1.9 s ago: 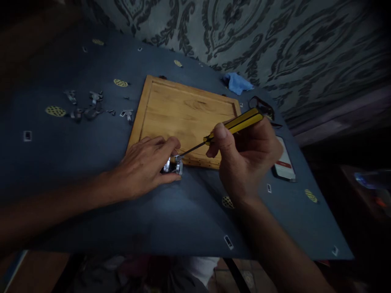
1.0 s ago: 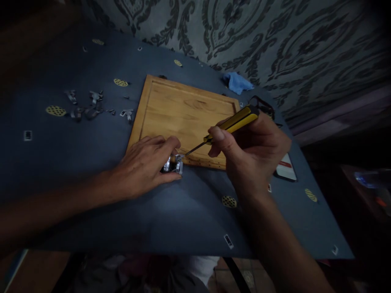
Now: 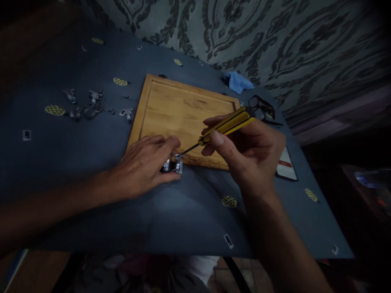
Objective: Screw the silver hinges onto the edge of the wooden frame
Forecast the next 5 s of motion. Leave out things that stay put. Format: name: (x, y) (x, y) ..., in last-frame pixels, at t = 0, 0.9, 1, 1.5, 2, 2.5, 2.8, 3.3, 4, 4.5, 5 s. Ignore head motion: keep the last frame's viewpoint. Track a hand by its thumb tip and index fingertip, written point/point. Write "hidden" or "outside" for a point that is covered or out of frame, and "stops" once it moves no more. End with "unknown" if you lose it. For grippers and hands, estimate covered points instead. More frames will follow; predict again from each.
yellow and black screwdriver: (221, 130) (222, 132) (228, 133) (228, 131) (222, 134) (222, 135) (233, 131) (224, 134) (222, 133) (221, 134) (218, 133)
right hand: (202, 135)/(206, 126) (195, 134)/(208, 139) (209, 129)/(217, 138) (208, 127)/(215, 139) (200, 136)/(202, 130) (199, 136)/(209, 141) (216, 131)/(219, 138) (204, 133)/(208, 141) (207, 136)/(203, 130) (193, 141)/(203, 134) (190, 142)/(204, 138)

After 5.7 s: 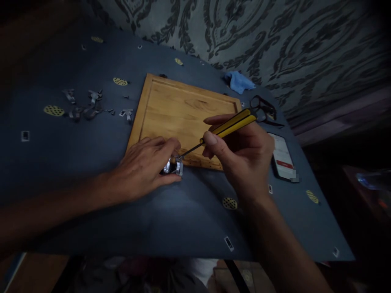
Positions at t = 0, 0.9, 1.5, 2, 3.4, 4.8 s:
yellow and black screwdriver: (222, 131) (222, 131) (247, 133) (227, 135) (221, 134) (224, 136)
right hand: (195, 138)/(205, 126) (203, 136)/(206, 126) (226, 129)/(229, 132) (209, 131)/(213, 139) (200, 136)/(209, 146) (208, 134)/(211, 144)

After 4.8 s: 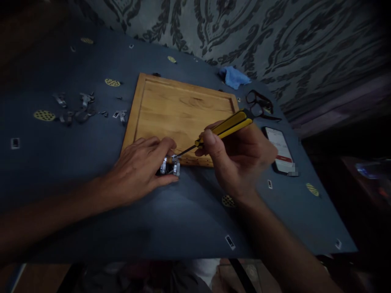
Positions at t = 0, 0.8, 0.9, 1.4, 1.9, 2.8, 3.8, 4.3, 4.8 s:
yellow and black screwdriver: (219, 133) (216, 121) (211, 121) (185, 110) stops
small dark screw: (119, 98) (119, 98) (119, 98) (119, 98) (119, 98) hidden (129, 96) (191, 140) (179, 156)
left hand: (173, 175)/(174, 154) (173, 175)/(174, 154) (174, 175)/(174, 154) (174, 175)/(174, 154) (174, 174)/(175, 155) (179, 181)/(173, 155) (178, 181)/(173, 153) (173, 175)/(173, 153) (173, 174)/(174, 155)
right hand: (201, 132)/(206, 142) (216, 106)/(212, 121) (213, 107)/(211, 122) (198, 120)/(198, 126) (187, 131)/(186, 138) (117, 104)/(119, 96) (119, 98)/(122, 92) (186, 140)/(189, 137) (177, 160)/(179, 149)

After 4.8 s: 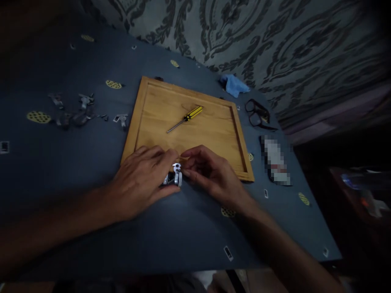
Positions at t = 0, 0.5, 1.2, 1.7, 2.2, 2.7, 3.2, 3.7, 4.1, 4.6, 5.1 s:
small dark screw: (182, 167) (180, 168) (176, 167) (180, 175) (183, 183) (186, 190) (179, 165) (179, 168) stops
right hand: (180, 171)/(181, 158) (175, 170)/(178, 159) (168, 170)/(177, 163) (183, 169)/(185, 170) (180, 190)/(178, 184) (187, 190)/(186, 192) (179, 166)/(181, 167) (178, 169)/(175, 170) (180, 170)/(175, 172) (179, 173)/(173, 171) (205, 154)/(202, 150)

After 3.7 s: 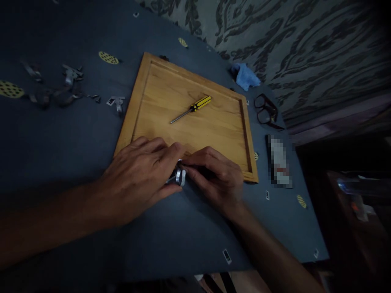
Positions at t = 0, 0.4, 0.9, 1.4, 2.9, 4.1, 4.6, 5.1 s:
yellow and black screwdriver: (192, 108) (192, 108) (192, 108) (192, 108) (284, 151) (270, 175) (263, 181) (261, 164)
small dark screw: (181, 164) (182, 164) (181, 166) (180, 165) (189, 173) (189, 179) (184, 184) (182, 190)
right hand: (180, 165)/(177, 166) (183, 167)/(178, 168) (182, 170)/(175, 167) (213, 150)/(211, 145) (284, 139)/(303, 119) (244, 164)/(267, 159) (230, 167)/(250, 165) (212, 157)/(239, 150)

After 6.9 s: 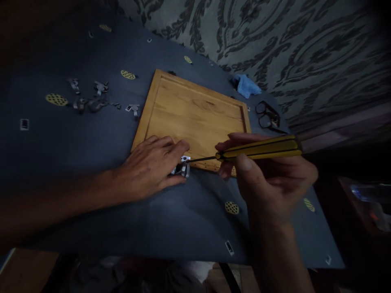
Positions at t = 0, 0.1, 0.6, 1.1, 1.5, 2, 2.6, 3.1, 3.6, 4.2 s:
yellow and black screwdriver: (243, 152) (243, 153) (252, 151) (244, 153) (233, 148) (226, 139) (232, 149) (231, 151) (257, 146) (239, 150)
right hand: (230, 155)/(234, 139) (226, 156)/(229, 146) (238, 150)/(240, 149) (225, 150)/(231, 148) (218, 153)/(222, 139) (213, 144)/(215, 124) (216, 152)/(220, 142) (210, 151)/(217, 147) (237, 141)/(245, 144) (219, 147)/(225, 146)

